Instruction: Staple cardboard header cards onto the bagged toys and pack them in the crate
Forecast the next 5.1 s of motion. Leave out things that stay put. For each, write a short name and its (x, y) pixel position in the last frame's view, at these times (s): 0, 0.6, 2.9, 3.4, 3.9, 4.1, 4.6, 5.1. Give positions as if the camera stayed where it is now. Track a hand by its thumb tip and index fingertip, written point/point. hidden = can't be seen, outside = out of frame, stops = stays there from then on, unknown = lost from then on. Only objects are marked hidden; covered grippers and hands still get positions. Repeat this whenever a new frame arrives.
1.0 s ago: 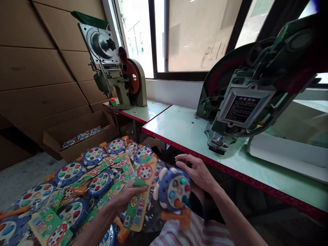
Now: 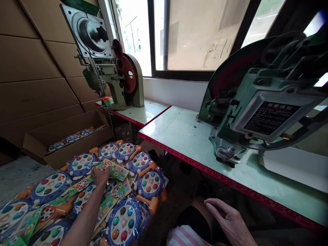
bagged blue toy with green header card: (122, 156) (129, 151) stops
header card, white inside and green outside: (297, 167) (297, 167) (282, 160) (296, 171) (286, 240) outside (247, 241) outside
left hand: (113, 162)/(106, 159) (139, 157)/(134, 149) unknown
right hand: (208, 205)/(204, 203) (201, 211)/(199, 213) outside/(327, 162) outside outside outside outside unknown

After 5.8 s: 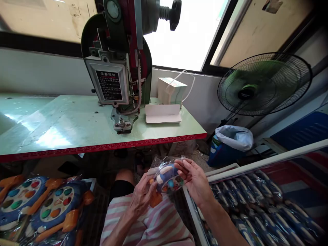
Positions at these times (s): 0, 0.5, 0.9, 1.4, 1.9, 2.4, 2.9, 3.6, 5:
header card, white inside and green outside: (154, 175) (157, 179) (161, 178) (157, 179) (136, 179) (126, 191) (112, 181) (105, 172) (110, 162)
bagged blue toy with orange hammer: (168, 179) (163, 198) (161, 201) (157, 199) (133, 201) (127, 211) (123, 211) (118, 213) (121, 208)
left hand: (156, 183)/(159, 178) (154, 189)/(156, 190) (156, 195)/(158, 187) (147, 188)/(154, 184) (111, 185)/(118, 189) (97, 199)/(106, 200) (79, 190)/(89, 191) (74, 189)/(75, 176) (79, 183)/(82, 181)
right hand: (183, 161)/(183, 159) (167, 182)/(167, 172) (165, 184)/(162, 191) (158, 182)/(153, 188) (166, 165)/(164, 163) (153, 166)/(148, 171) (140, 161)/(137, 164) (135, 159)/(134, 164) (139, 156)/(142, 159)

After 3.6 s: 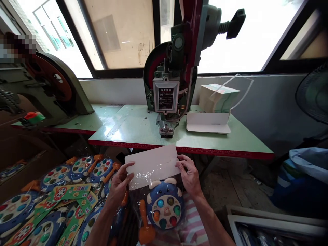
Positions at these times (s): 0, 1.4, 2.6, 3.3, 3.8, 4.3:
header card, white inside and green outside: (153, 167) (156, 160) (156, 167) (158, 165) (177, 138) (178, 123)
bagged blue toy with orange hammer: (162, 206) (164, 203) (164, 204) (165, 205) (176, 159) (178, 151)
left hand: (134, 173)/(133, 163) (136, 170)/(136, 169) (134, 172)/(137, 169) (137, 171)/(134, 171) (156, 136)/(150, 139) (161, 120)/(156, 121)
right hand: (178, 162)/(175, 166) (181, 161)/(182, 164) (178, 166)/(176, 163) (180, 164)/(184, 162) (199, 138)/(205, 140) (197, 123)/(204, 126)

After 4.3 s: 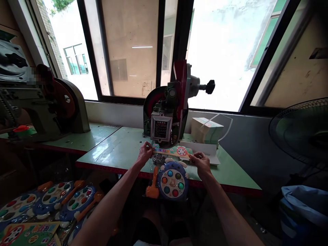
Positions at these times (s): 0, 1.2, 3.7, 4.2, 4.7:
header card, white inside and green outside: (172, 151) (158, 148) (119, 160) (106, 171) (127, 201)
bagged blue toy with orange hammer: (170, 182) (158, 178) (114, 197) (99, 213) outside
left hand: (156, 147)/(151, 147) (143, 147)/(137, 148) (105, 165)/(106, 170) (90, 179)/(89, 185) (100, 205)/(100, 217)
right hand: (189, 153)/(195, 156) (176, 149)/(182, 151) unknown

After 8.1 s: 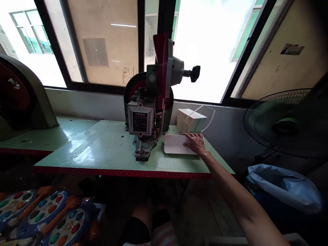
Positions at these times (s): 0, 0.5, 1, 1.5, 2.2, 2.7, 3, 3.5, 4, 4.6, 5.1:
header card, white inside and green outside: (180, 144) (179, 143) (183, 149) (182, 226) (175, 227) (184, 245) (161, 212) (159, 215) (158, 210) (142, 217) (129, 222)
bagged blue toy with orange hammer: hidden hidden hidden outside outside (201, 242) (175, 212) (164, 238) (156, 234) outside outside
right hand: (185, 143)/(184, 135) (186, 148)/(182, 143) (195, 146)/(194, 148) (225, 204)/(226, 214) outside (236, 237)/(238, 227) (191, 214)/(196, 202) (170, 232)/(171, 218) (160, 212)/(151, 215) (177, 194)/(176, 196) (158, 199)/(154, 201)

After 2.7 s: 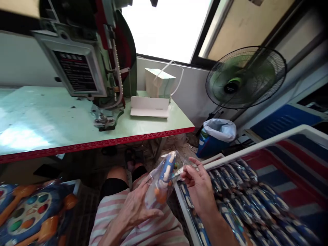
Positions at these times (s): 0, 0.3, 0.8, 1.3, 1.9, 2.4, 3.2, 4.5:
header card, white inside and green outside: (153, 183) (133, 169) (131, 171) (128, 167) (112, 178) (99, 186) (83, 182) (82, 165)
bagged blue toy with orange hammer: (165, 176) (143, 165) (135, 185) (124, 185) (110, 200) (97, 212) (95, 215) (90, 218)
left hand: (159, 211)/(156, 181) (132, 177)/(135, 172) (124, 178)/(128, 182) (120, 178)/(125, 168) unknown
right hand: (187, 165)/(190, 159) (155, 162)/(161, 152) (140, 179)/(140, 170) (125, 169)/(117, 174) (146, 152)/(145, 153) (127, 160)/(123, 163) (119, 157)/(117, 161) (114, 156)/(118, 156)

